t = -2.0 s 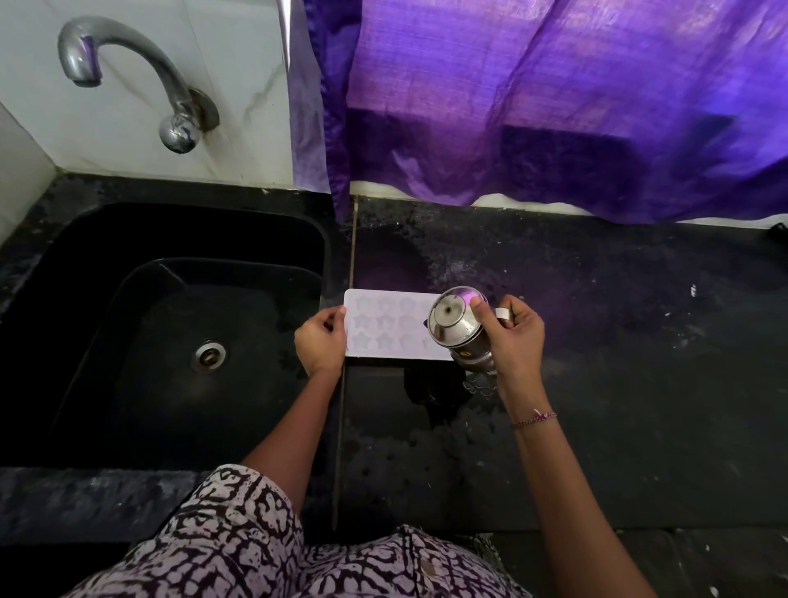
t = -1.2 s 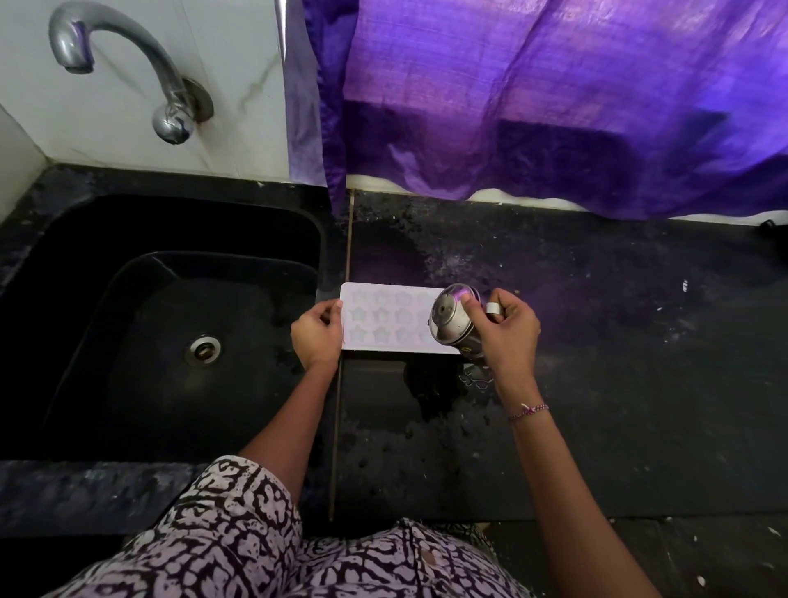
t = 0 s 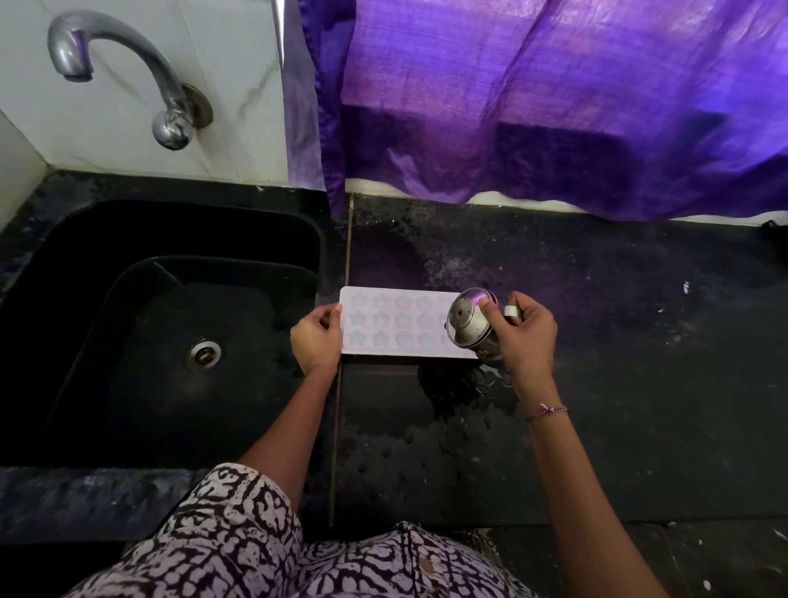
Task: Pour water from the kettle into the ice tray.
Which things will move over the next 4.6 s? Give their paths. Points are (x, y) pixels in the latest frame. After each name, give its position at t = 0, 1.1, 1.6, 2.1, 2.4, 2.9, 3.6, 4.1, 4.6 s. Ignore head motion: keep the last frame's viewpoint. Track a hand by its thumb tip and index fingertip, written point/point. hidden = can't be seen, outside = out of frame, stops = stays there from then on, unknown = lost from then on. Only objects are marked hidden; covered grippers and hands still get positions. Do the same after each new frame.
small steel kettle: (478, 324) (505, 325) (498, 329) (498, 330) (498, 329) (518, 325) (517, 332) stops
right hand: (482, 299)/(510, 328) (522, 300)/(551, 327) (504, 308)/(524, 334) (501, 307)/(529, 335) (501, 305)/(527, 335) (537, 301)/(564, 331) (522, 311)/(553, 337) (520, 310)/(551, 336) (531, 307)/(565, 334)

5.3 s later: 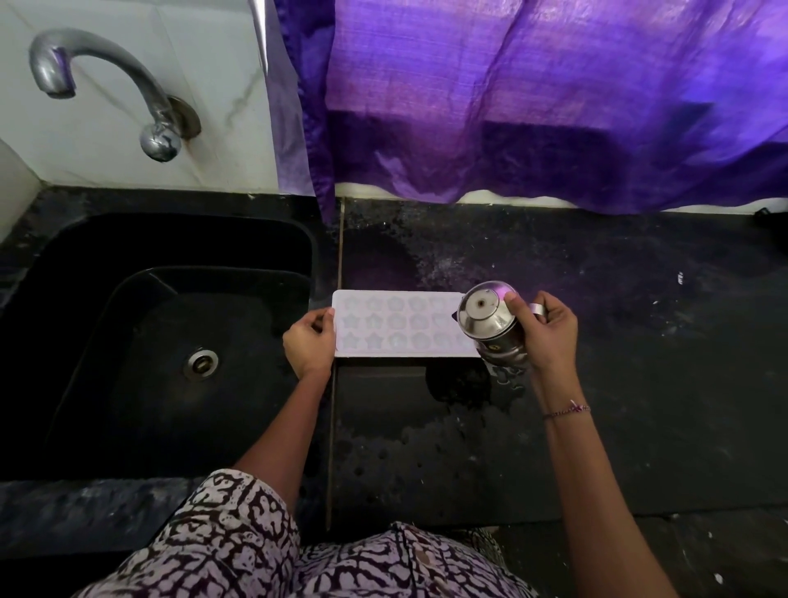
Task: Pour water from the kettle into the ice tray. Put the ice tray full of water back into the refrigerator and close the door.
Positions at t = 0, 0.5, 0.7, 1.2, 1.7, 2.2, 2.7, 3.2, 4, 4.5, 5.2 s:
small steel kettle: (492, 322) (440, 303) (420, 288) (397, 246) (382, 241) (383, 249) stops
white ice tray: (408, 324) (405, 326) (405, 326) (405, 326) (405, 326) (405, 326) (405, 326) (406, 324) (385, 327) (333, 353) (249, 492)
left hand: (329, 311)/(331, 315) (330, 277)/(330, 269) (370, 254)/(379, 257) (372, 227)/(385, 236) (366, 227)/(374, 227) (369, 236)/(372, 233) (338, 259)/(341, 257) (331, 302)/(330, 291) (313, 317)/(312, 296) (248, 366)/(242, 342) outside/(121, 596)
right hand: (508, 295)/(538, 320) (462, 275)/(484, 298) (443, 262)/(461, 284) (422, 214)/(425, 218) (404, 219)/(402, 212) (404, 230)/(407, 227) (451, 247)/(441, 240) (483, 304)/(479, 296) (456, 321)/(458, 308) (406, 323)/(403, 308) (302, 398)/(290, 382)

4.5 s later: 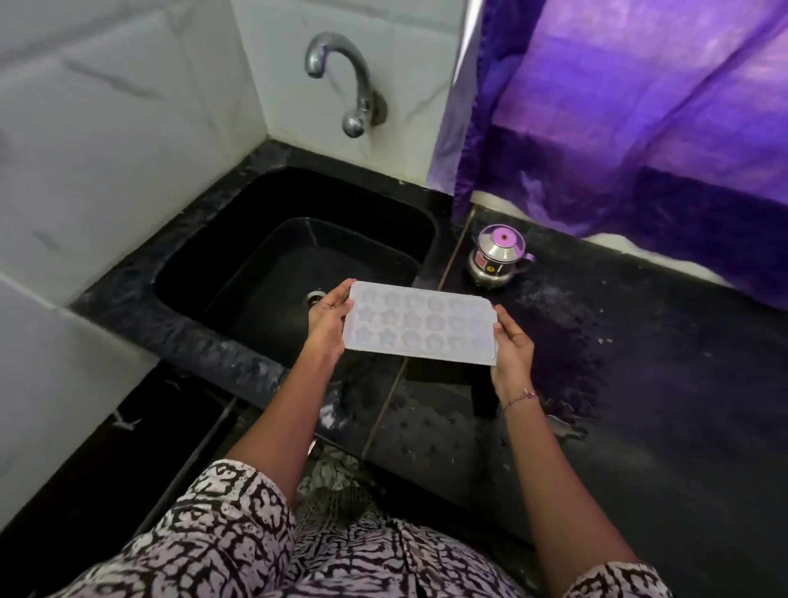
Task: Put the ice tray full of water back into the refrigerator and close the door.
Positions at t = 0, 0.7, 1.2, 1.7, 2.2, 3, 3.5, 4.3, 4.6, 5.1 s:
white ice tray: (420, 323) (320, 395) (234, 505) outside outside outside hidden hidden hidden hidden
left hand: (354, 305)/(355, 286) (239, 431)/(226, 413) outside outside outside unknown
right hand: (491, 324)/(493, 311) (383, 345)/(379, 330) (282, 416)/(273, 400) outside/(213, 583) outside outside unknown

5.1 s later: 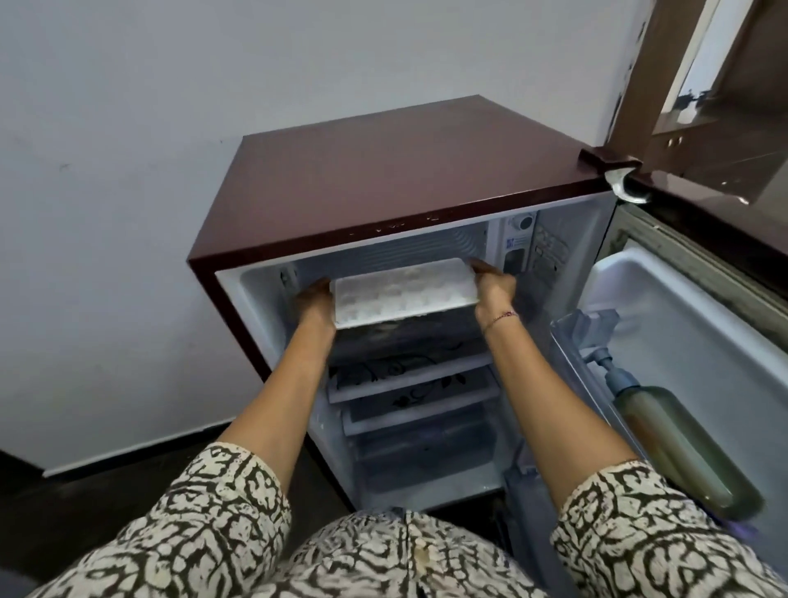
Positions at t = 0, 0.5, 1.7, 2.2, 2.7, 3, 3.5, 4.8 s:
white ice tray: (404, 292) (393, 269) (390, 259) stops
maroon refrigerator door: (677, 413) (677, 413) (677, 413) (677, 413) (677, 413) (677, 413) (677, 413) (609, 461)
left hand: (324, 289)/(338, 284) (330, 268)/(325, 268) (362, 258)/(338, 234) (402, 310)/(370, 274) (403, 362)/(367, 319) (402, 407)/(359, 356) (495, 554)/(432, 469) unknown
right hand: (473, 275)/(468, 263) (453, 236)/(447, 243) (410, 253)/(413, 224) (418, 316)/(427, 278) (433, 353)/(431, 310) (442, 406)/(441, 357) (521, 552)/(510, 468) unknown

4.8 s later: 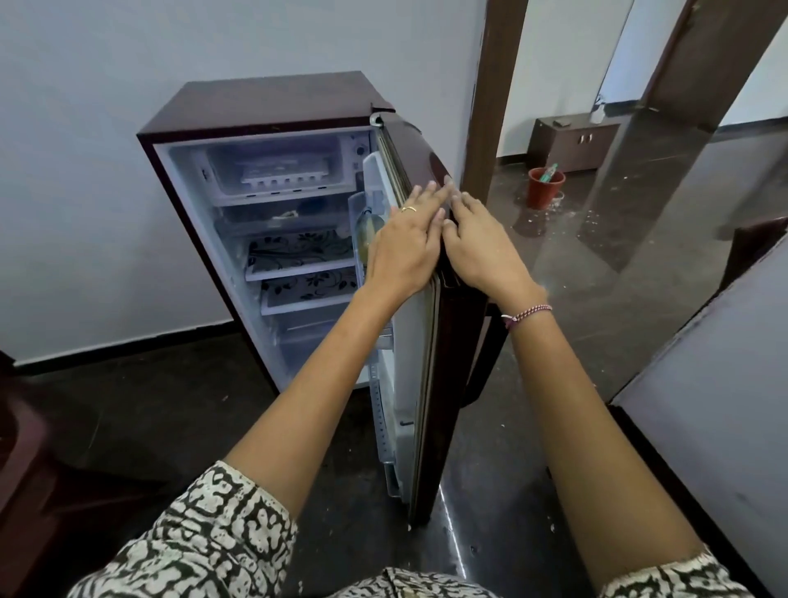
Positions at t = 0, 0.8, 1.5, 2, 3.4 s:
maroon refrigerator door: (419, 314) (375, 313) (355, 296) (345, 287) (359, 250)
left hand: (437, 208)/(448, 178) (356, 223)/(351, 193) (270, 264)/(243, 212) (251, 301)/(247, 294) (172, 209)/(188, 222)
right hand: (444, 217)/(452, 191) (372, 269)/(376, 231) (290, 324)/(303, 310) (263, 343)/(280, 333) (189, 261)/(208, 229)

